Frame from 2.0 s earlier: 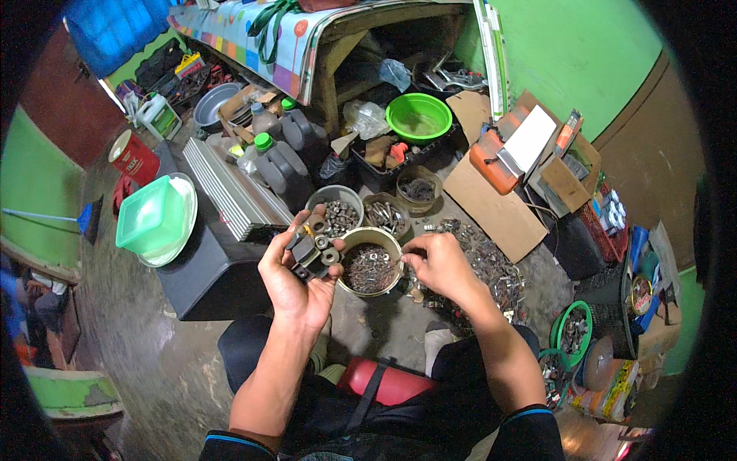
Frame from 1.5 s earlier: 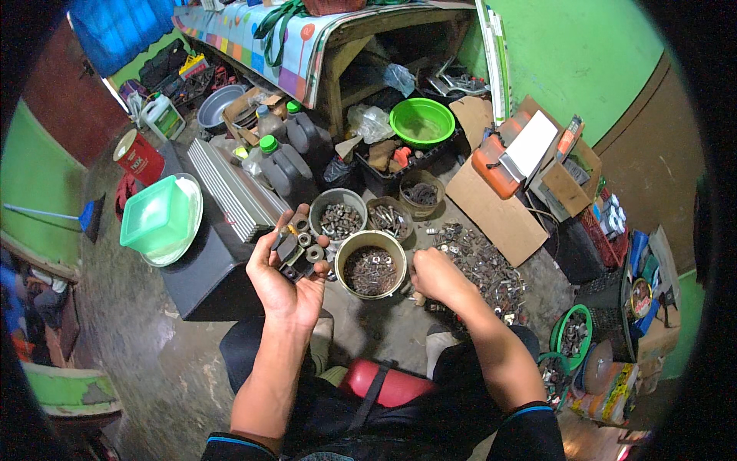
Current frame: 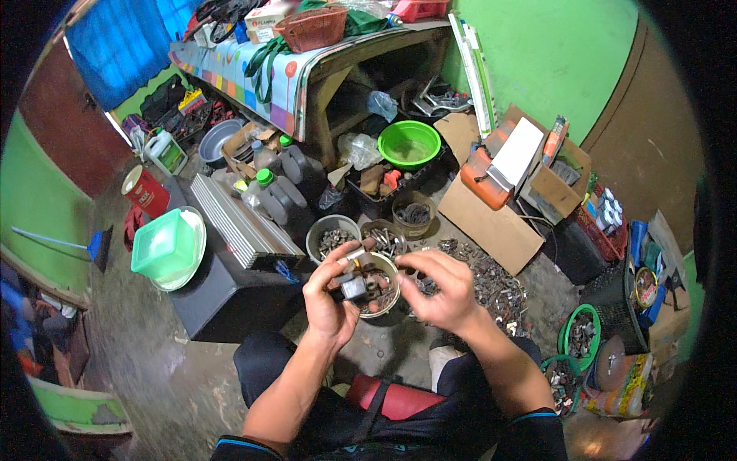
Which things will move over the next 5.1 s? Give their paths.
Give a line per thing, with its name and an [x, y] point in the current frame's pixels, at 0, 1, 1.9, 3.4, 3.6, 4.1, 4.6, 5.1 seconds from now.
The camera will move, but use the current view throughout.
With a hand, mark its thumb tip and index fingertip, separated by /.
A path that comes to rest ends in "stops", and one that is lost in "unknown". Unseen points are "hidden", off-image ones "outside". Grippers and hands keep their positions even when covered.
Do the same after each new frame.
handful of mixed hardware parts: [356, 284] [375, 277] [293, 270] hidden [274, 274] [326, 285] [349, 277] [340, 285]
short dark metal bolt: hidden [393, 301] [377, 274] [377, 275] [379, 260] hidden hidden hidden
left hand: [338, 261]/[359, 241] [379, 269]/[376, 251] [273, 252]/[286, 241] unknown
right hand: [404, 278]/[406, 260] [398, 290]/[408, 285] [371, 284]/[376, 266] [384, 285]/[378, 277] [386, 269]/[382, 264] [367, 280]/[369, 261] [367, 299]/[370, 273] [366, 300]/[367, 276]

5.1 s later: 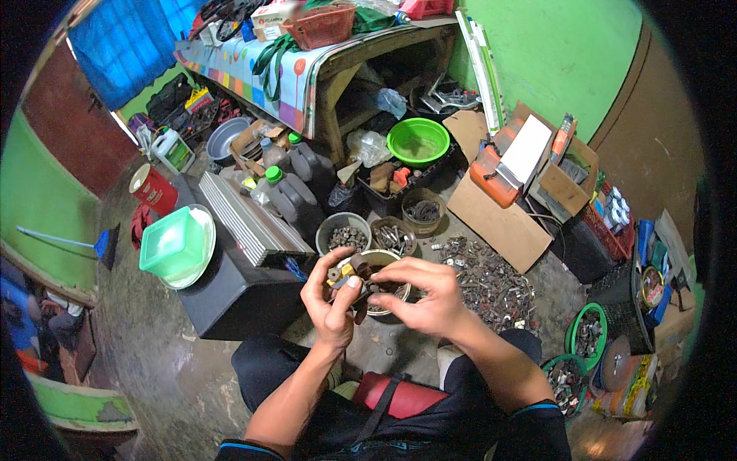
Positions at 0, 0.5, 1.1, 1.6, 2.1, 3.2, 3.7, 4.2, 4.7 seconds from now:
handful of mixed hardware parts: [352, 282] [366, 289] [308, 275] [298, 269] [297, 272] [371, 298] stops
small rusty bolt: hidden [389, 285] [402, 252] [379, 263] hidden hidden hidden hidden hidden
silver metal bolt: hidden [373, 275] hidden hidden hidden [386, 286] [378, 277] [381, 288] [385, 294]
left hand: [359, 278]/[347, 249] [388, 303]/[366, 262] [281, 257]/[297, 238] [272, 248]/[298, 245] [270, 250]/[296, 249] [358, 266]/[371, 274] [358, 262]/[383, 269] [370, 269]/[379, 268] [370, 274]/[372, 269]
right hand: [379, 297]/[380, 273] [394, 292]/[387, 273] [403, 262]/[406, 247] [389, 277]/[384, 264] [372, 243]/[369, 234] [395, 301]/[393, 277] [394, 301]/[387, 287] [391, 317]/[385, 300] [394, 310]/[387, 292]

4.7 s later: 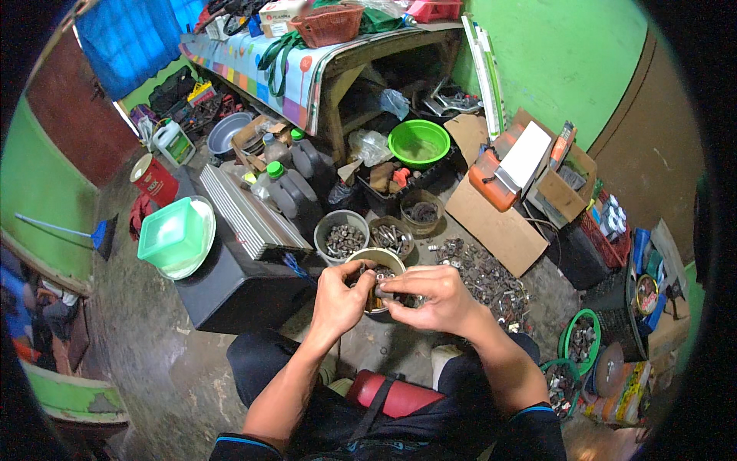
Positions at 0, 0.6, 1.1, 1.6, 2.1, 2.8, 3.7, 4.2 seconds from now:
handful of mixed hardware parts: [366, 290] [294, 275] [266, 270] [301, 275] [357, 276] [363, 278] [284, 264] [272, 269]
silver metal bolt: [383, 289] [397, 266] [365, 251] hidden hidden hidden hidden hidden
small screw: hidden hidden hidden hidden [403, 293] [392, 287] [378, 276] hidden
left hand: [369, 270]/[370, 266] [275, 250]/[297, 244] [249, 252]/[270, 240] [284, 253]/[310, 244] [336, 255]/[371, 249] [343, 254]/[377, 252] [262, 256]/[280, 238] [249, 260]/[269, 241]
right hand: [392, 306]/[386, 287] [398, 273]/[401, 267] [372, 259]/[372, 250] [381, 272]/[382, 263] [406, 298]/[409, 285] [402, 295]/[401, 275] [380, 279]/[380, 269] [375, 287]/[374, 278]

